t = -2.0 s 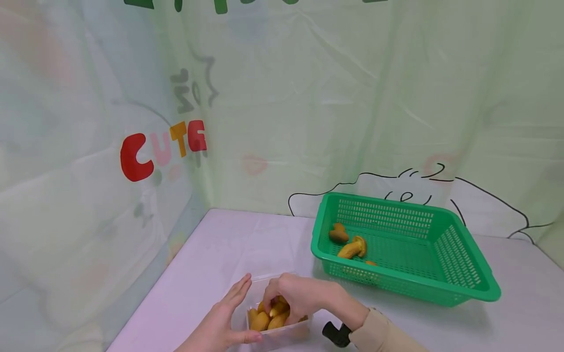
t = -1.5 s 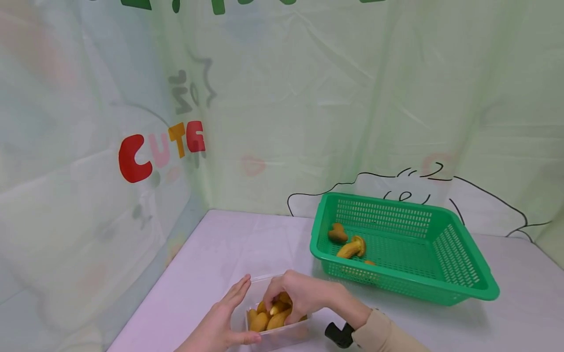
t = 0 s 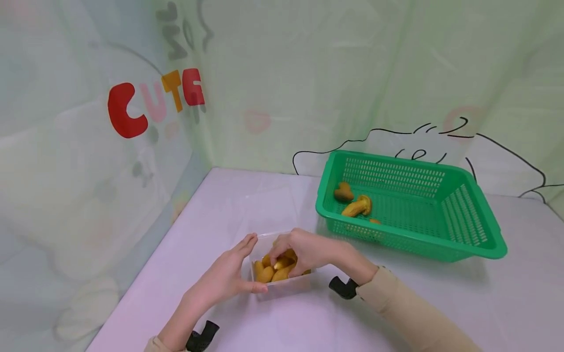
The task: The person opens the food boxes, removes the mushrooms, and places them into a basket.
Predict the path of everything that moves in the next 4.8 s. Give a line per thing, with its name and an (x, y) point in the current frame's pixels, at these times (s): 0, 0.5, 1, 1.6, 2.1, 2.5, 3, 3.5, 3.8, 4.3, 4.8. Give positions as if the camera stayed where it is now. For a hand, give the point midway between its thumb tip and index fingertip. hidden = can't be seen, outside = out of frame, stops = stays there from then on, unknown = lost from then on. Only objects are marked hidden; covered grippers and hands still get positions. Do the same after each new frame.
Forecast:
small yellow mushroom: (283, 273) (283, 274) (284, 274) (285, 274) (287, 274) (288, 273) (289, 264) (315, 215) (340, 191) (356, 218) (356, 218)
right hand: (293, 273) (289, 274) (297, 273) (304, 273) (307, 270) (310, 270) (314, 261) (338, 219) (362, 199) (372, 191) (342, 200)

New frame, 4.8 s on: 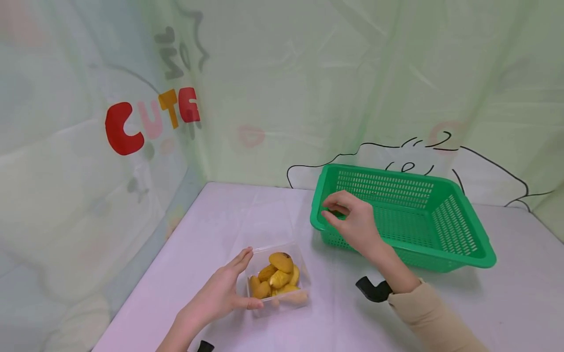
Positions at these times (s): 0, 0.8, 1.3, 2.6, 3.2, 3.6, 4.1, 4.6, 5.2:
long-stemmed yellow mushroom: (277, 265) (276, 266) (275, 268) (272, 268) (275, 269) (276, 270) (282, 267) (286, 254) (349, 207)
right hand: (336, 211) (288, 264) (291, 267) (291, 267) (292, 264) (292, 259) (299, 249) (309, 235) (380, 199)

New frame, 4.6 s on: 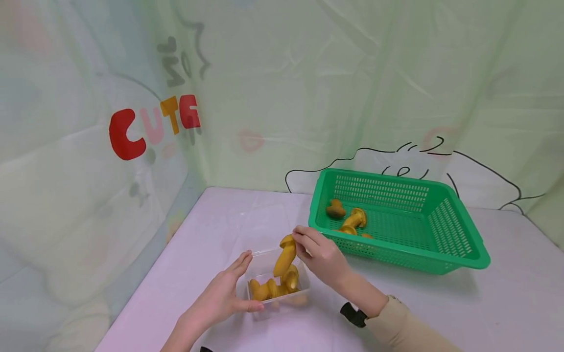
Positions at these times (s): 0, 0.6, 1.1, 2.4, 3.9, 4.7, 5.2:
long-stemmed yellow mushroom: (285, 255) (347, 209) (417, 239) stops
short yellow mushroom: (291, 279) (291, 279) (291, 279) (289, 279) (280, 260) (352, 216) (351, 223)
right hand: (308, 237) (377, 201) (393, 203) (303, 274) (300, 248) (368, 198) (331, 222)

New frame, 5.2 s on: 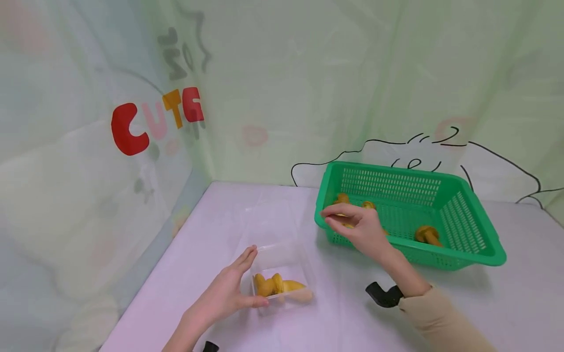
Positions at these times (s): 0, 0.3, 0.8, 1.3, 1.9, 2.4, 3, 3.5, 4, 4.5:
stubby brownish-yellow mushroom: (264, 286) (264, 286) (264, 286) (265, 286) (264, 283) (288, 243) (343, 212) (348, 220) stops
right hand: (337, 219) (300, 247) (282, 278) (276, 291) (277, 284) (310, 240) (359, 210) (348, 218) (294, 256) (289, 272)

